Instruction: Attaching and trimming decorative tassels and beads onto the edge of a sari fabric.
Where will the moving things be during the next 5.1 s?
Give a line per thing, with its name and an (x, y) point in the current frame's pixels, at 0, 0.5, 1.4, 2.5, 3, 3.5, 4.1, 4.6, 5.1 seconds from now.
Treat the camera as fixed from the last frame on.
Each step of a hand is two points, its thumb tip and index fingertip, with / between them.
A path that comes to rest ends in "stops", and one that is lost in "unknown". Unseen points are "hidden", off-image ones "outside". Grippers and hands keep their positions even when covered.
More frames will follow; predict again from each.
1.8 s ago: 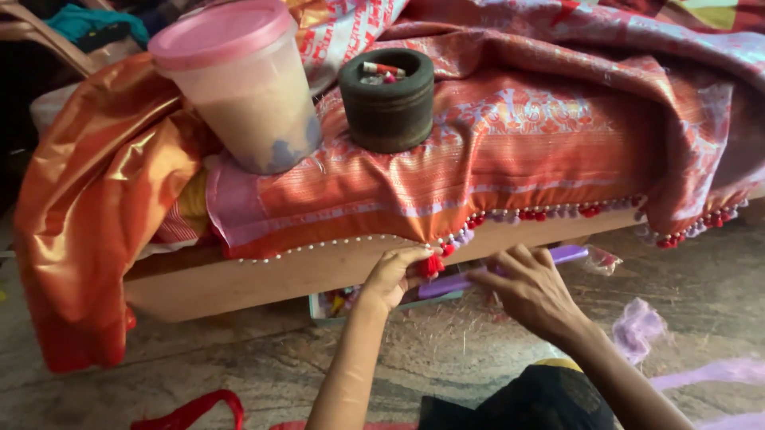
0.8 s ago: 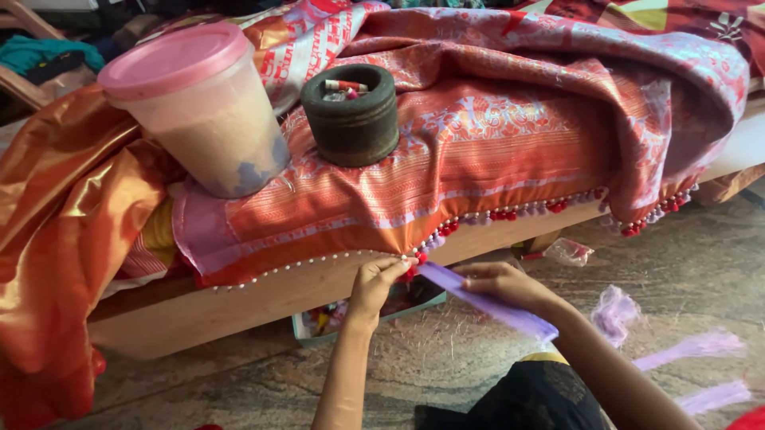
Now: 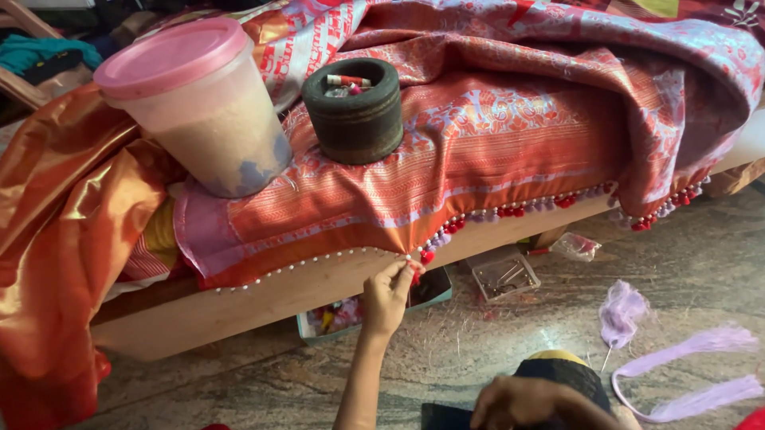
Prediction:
red thread tassel: (416, 272) (414, 261) hidden (405, 264) (405, 256) (411, 260) (406, 263) (411, 269) (407, 270)
right hand: (488, 405)/(469, 398) (414, 261)/(404, 266) (378, 210)/(369, 198) unknown

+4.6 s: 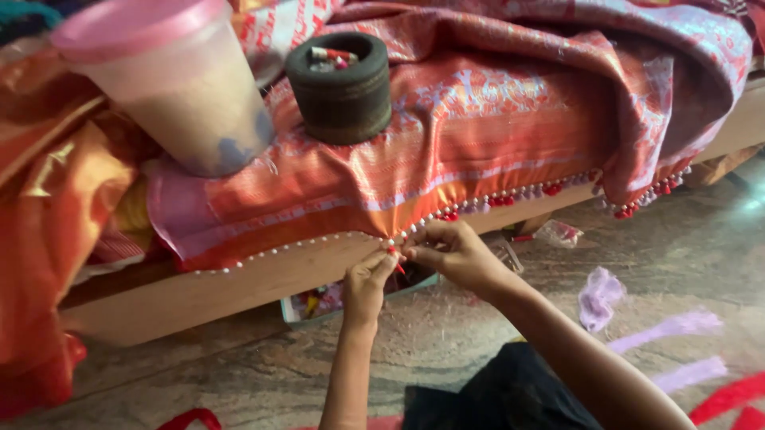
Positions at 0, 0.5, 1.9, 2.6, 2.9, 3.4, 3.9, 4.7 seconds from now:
right hand: (408, 254)/(407, 252) (403, 257)/(403, 252) (381, 257)/(383, 250) (400, 261)/(397, 255) (390, 253)/(385, 249) (404, 262)/(401, 261) (404, 279)/(389, 266) (412, 248)/(405, 252)

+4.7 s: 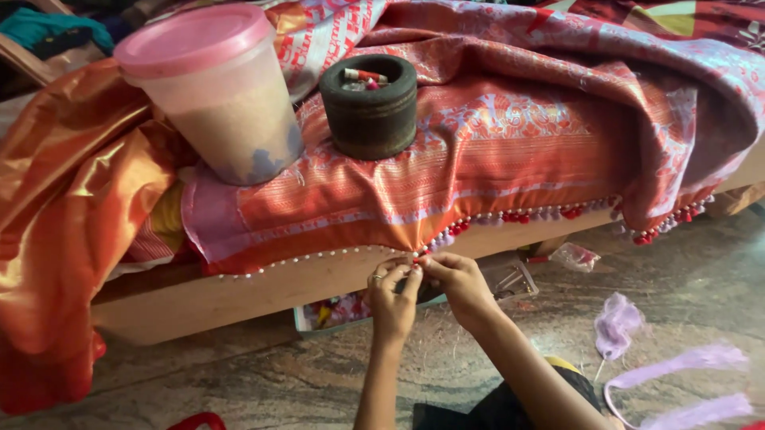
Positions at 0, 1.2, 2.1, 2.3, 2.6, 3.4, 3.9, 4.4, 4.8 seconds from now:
left hand: (414, 271)/(411, 269) (413, 274)/(408, 272) (405, 267)/(407, 270) (409, 266)/(410, 271) (404, 262)/(401, 266) (421, 263)/(418, 258) (412, 259)/(405, 257) (406, 256)/(403, 259) (410, 251)/(419, 269)
right hand: (426, 259)/(420, 264) (424, 272)/(419, 262) (421, 269)/(418, 262) (423, 269)/(423, 268) (438, 267)/(434, 267) (436, 261)/(430, 252) (425, 258)/(420, 251) (436, 255)/(434, 255) (439, 244)/(433, 247)

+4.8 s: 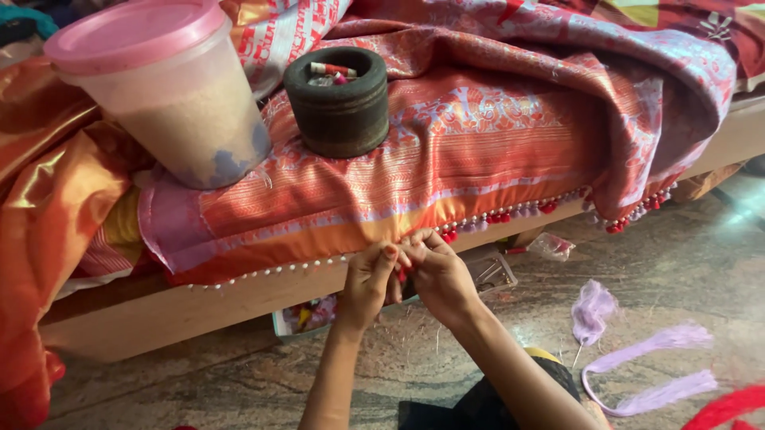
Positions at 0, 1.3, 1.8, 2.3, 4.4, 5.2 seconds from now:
large black-handled scissors: hidden hidden (462, 358) (446, 338) (458, 356) (472, 283)
red thread tassel: (400, 272) (374, 258) stops
left hand: (390, 248)/(400, 267) (386, 264)/(365, 260) (357, 258)/(367, 271) (356, 264)/(367, 272) unknown

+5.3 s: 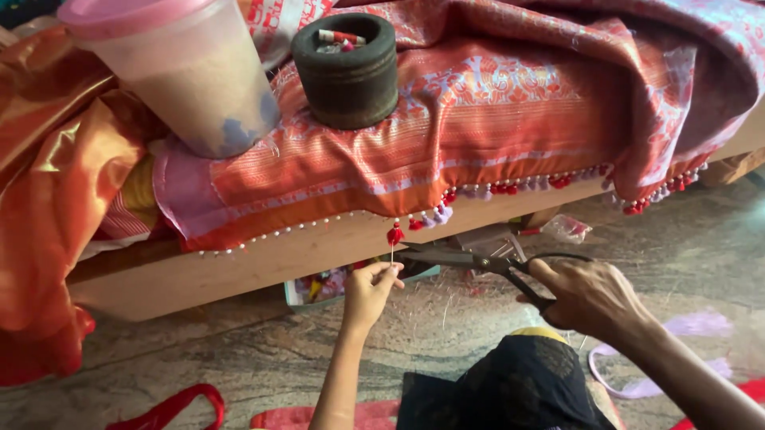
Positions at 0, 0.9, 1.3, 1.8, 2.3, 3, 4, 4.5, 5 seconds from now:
purple plastic comb: outside outside outside outside outside (491, 285) (475, 228) (527, 410) (436, 364)
large black-handled scissors: (490, 263) (484, 251) (483, 244) (492, 321) hidden hidden hidden hidden hidden
red thread tassel: (394, 235) (394, 235) (394, 235) (394, 235) (394, 235) (409, 238) (413, 247) (407, 239) (409, 226)
left hand: (395, 266)/(400, 265) (388, 267)/(394, 265) (391, 269)/(395, 270) (368, 296)/(371, 297) (428, 422)/(418, 412) (398, 222)/(407, 220) (399, 231)/(407, 227) (395, 230)/(406, 228) (402, 234)/(413, 238)
right hand: (525, 298)/(532, 270) (543, 270)/(532, 251) (527, 254)/(517, 238) (526, 338)/(513, 322) outside (493, 292)/(479, 263) (460, 251)/(441, 231) (522, 412)/(502, 387) outside

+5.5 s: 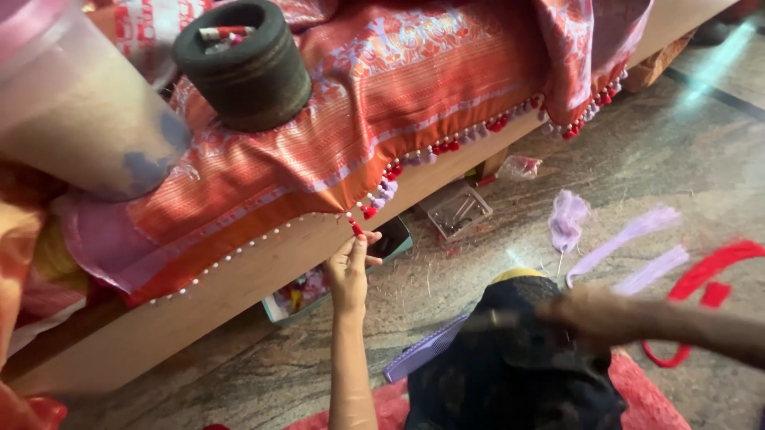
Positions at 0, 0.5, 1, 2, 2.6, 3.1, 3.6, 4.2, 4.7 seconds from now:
large black-handled scissors: (508, 319) (446, 216) (446, 214) (513, 286) hidden hidden hidden hidden hidden
orange and lilac silk sari: (359, 96) (359, 96) (359, 96) (359, 96) (359, 96) (359, 96) (359, 96) (363, 68) (375, 74)
red thread tassel: (357, 229) (353, 227) (356, 225) (365, 206) (365, 206) (360, 206) (365, 220) (378, 206) (372, 211)
left hand: (359, 235)/(373, 233) (358, 234)/(368, 230) (359, 235)/(370, 230) (350, 260)/(357, 260) (344, 266)/(339, 264) (342, 217)/(347, 203) (329, 209)/(349, 197) (368, 204)/(362, 197) (368, 206)/(369, 203)
right hand: (564, 343)/(554, 327) (483, 254)/(485, 220) (476, 244)/(475, 214) (530, 325)/(536, 300) unknown

